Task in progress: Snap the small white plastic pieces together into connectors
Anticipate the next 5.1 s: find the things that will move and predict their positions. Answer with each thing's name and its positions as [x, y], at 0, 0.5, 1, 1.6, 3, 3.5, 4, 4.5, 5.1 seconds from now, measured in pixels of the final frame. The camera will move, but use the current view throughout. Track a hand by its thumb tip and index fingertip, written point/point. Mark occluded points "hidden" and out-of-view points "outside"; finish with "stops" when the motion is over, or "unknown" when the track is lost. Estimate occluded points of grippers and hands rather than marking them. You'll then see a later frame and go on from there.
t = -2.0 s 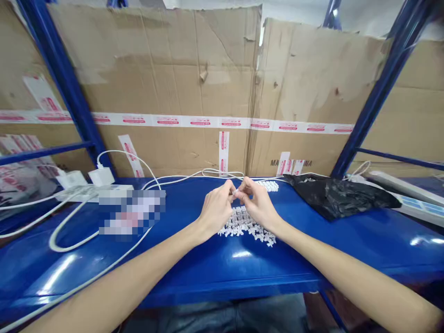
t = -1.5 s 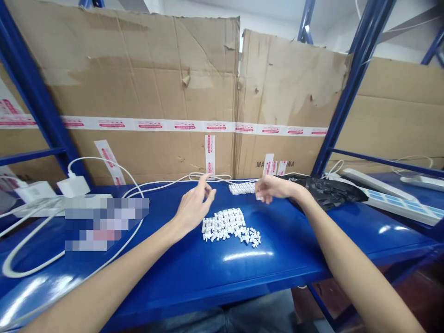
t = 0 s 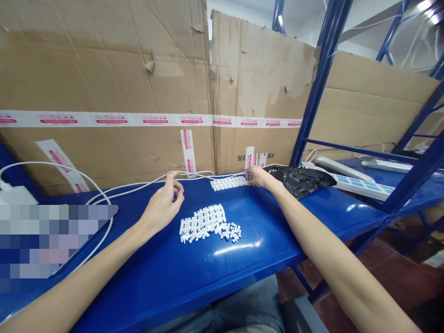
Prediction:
small white plastic connector: hidden hidden hidden hidden [188, 190] [189, 192] [192, 198] [197, 193] [194, 194]
left hand: [182, 193]/[184, 173] [181, 193]/[183, 173] [179, 196]/[185, 177] [182, 193]/[186, 177] [195, 193]/[196, 187] [196, 196]/[195, 190] [203, 201]/[194, 199] [202, 197]/[200, 203] [199, 198]/[196, 207]
right hand: [250, 185]/[246, 181] [249, 178]/[245, 174] [194, 205]/[192, 215] [216, 195]/[215, 197] [192, 225]/[190, 228] [194, 196]/[197, 196] [193, 195]/[198, 198] [197, 194]/[200, 192] [194, 196]/[198, 191]

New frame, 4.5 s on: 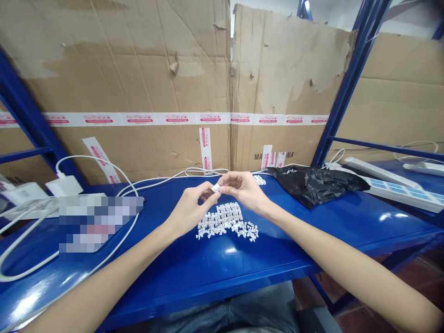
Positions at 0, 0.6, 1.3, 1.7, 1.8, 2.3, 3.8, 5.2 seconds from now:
small white plastic connector: [216, 189] [212, 189] [205, 185] [210, 187] [211, 188] [212, 191] [240, 193] hidden
left hand: [220, 193]/[218, 199] [218, 194]/[214, 202] [207, 189]/[199, 198] [211, 194]/[209, 199] [213, 194]/[210, 200] [216, 196]/[210, 203] [204, 182]/[209, 184] [206, 184]/[210, 184]
right hand: [216, 190]/[219, 188] [213, 192]/[216, 187] [201, 233]/[201, 235] [215, 189]/[213, 189] [216, 190]/[214, 190] [213, 191]/[213, 186] [243, 195]/[241, 195] [214, 205]/[221, 212]

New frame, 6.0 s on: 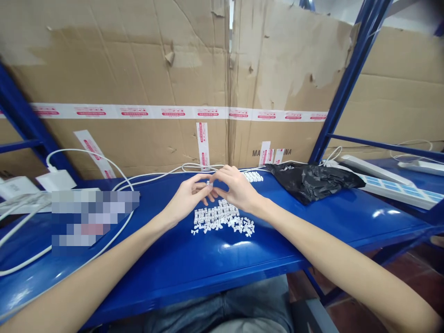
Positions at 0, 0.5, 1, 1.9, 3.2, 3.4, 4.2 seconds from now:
left hand: [216, 188]/[216, 181] [208, 183]/[208, 183] [207, 185]/[209, 179] [211, 187]/[211, 182] [214, 187]/[212, 187] [213, 186]/[212, 192] [206, 188]/[202, 194]
right hand: [212, 186]/[210, 185] [193, 236]/[192, 235] [193, 238]/[192, 245] [213, 186]/[212, 186] [213, 184]/[210, 181] [212, 186]/[209, 182] [210, 191]/[211, 184]

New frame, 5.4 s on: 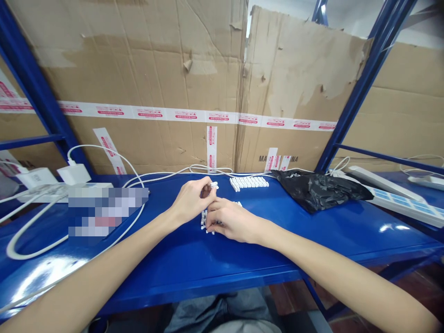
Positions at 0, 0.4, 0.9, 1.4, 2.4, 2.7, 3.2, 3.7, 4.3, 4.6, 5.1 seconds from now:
small white plastic connector: [214, 186] [214, 185] [211, 182] [213, 181] [218, 187] [218, 189] [219, 189] [220, 190] [222, 190] [222, 190] [241, 178]
left hand: [214, 189]/[211, 195] [214, 188]/[210, 194] [212, 185]/[207, 192] [214, 185]/[209, 192] [220, 192]/[216, 198] [221, 194]/[216, 200] [221, 193]/[218, 199] [223, 194]/[219, 200] [226, 191]/[220, 201] [225, 189]/[219, 204] [215, 181]/[216, 192]
right hand: [210, 228]/[208, 233] [210, 225]/[209, 231] [218, 217]/[213, 225] [226, 186]/[224, 190] [224, 188]/[223, 190] [225, 189]/[223, 191] [225, 188]/[225, 190] [225, 188]/[225, 189] [219, 189]/[223, 188] [219, 189]/[223, 189] [240, 182]/[239, 183]

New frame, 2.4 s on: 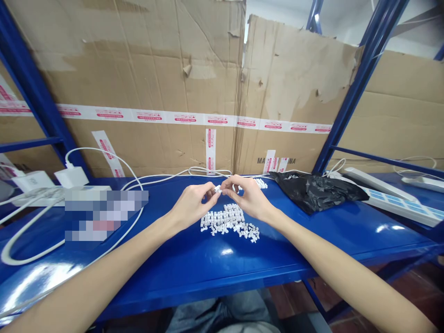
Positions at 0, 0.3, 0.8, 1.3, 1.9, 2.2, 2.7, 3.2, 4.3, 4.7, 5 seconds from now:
small white plastic connector: [217, 189] [218, 191] [219, 190] [219, 192] [222, 191] [222, 192] [240, 180] [248, 195] [243, 189] stops
left hand: [219, 194]/[215, 200] [220, 196]/[216, 202] [220, 195]/[217, 201] [222, 196]/[219, 201] [225, 193]/[220, 203] [225, 191]/[219, 206] [214, 183]/[216, 194] [208, 179]/[212, 182] stops
right hand: [224, 190]/[222, 192] [225, 190]/[223, 193] [225, 190]/[224, 192] [224, 190]/[224, 191] [219, 191]/[223, 190] [219, 191]/[223, 191] [239, 184]/[238, 185] [251, 201]/[247, 198] [246, 192]/[244, 192] stops

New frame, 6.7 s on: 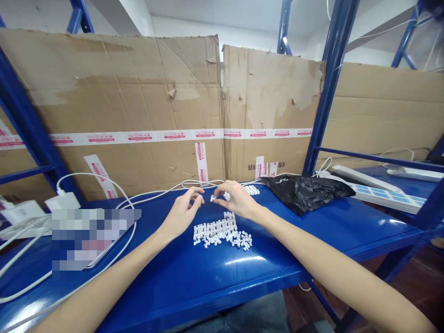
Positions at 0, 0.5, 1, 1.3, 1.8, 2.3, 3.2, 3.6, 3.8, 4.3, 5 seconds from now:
small white plastic connector: [212, 199] [193, 195] [199, 195] [201, 196] [202, 196] [206, 200] [209, 204] [210, 197] [211, 201] [213, 207] [201, 196]
left hand: [202, 196]/[206, 194] [196, 192]/[200, 191] [201, 198]/[208, 191] [202, 199]/[209, 192] [205, 202]/[208, 194] [209, 204]/[213, 195] [211, 208]/[209, 204] [212, 203]/[211, 204] [213, 202]/[210, 214] [216, 205]/[214, 219] [206, 196]/[204, 208]
right hand: [214, 203]/[214, 199] [200, 219]/[200, 219] [195, 248]/[196, 250] [197, 247]/[197, 252] [203, 211]/[198, 214] [208, 201]/[208, 196] [209, 202]/[209, 197] [210, 198]/[210, 199] [211, 200]/[210, 201] [209, 205]/[215, 206] [208, 240]/[209, 237]

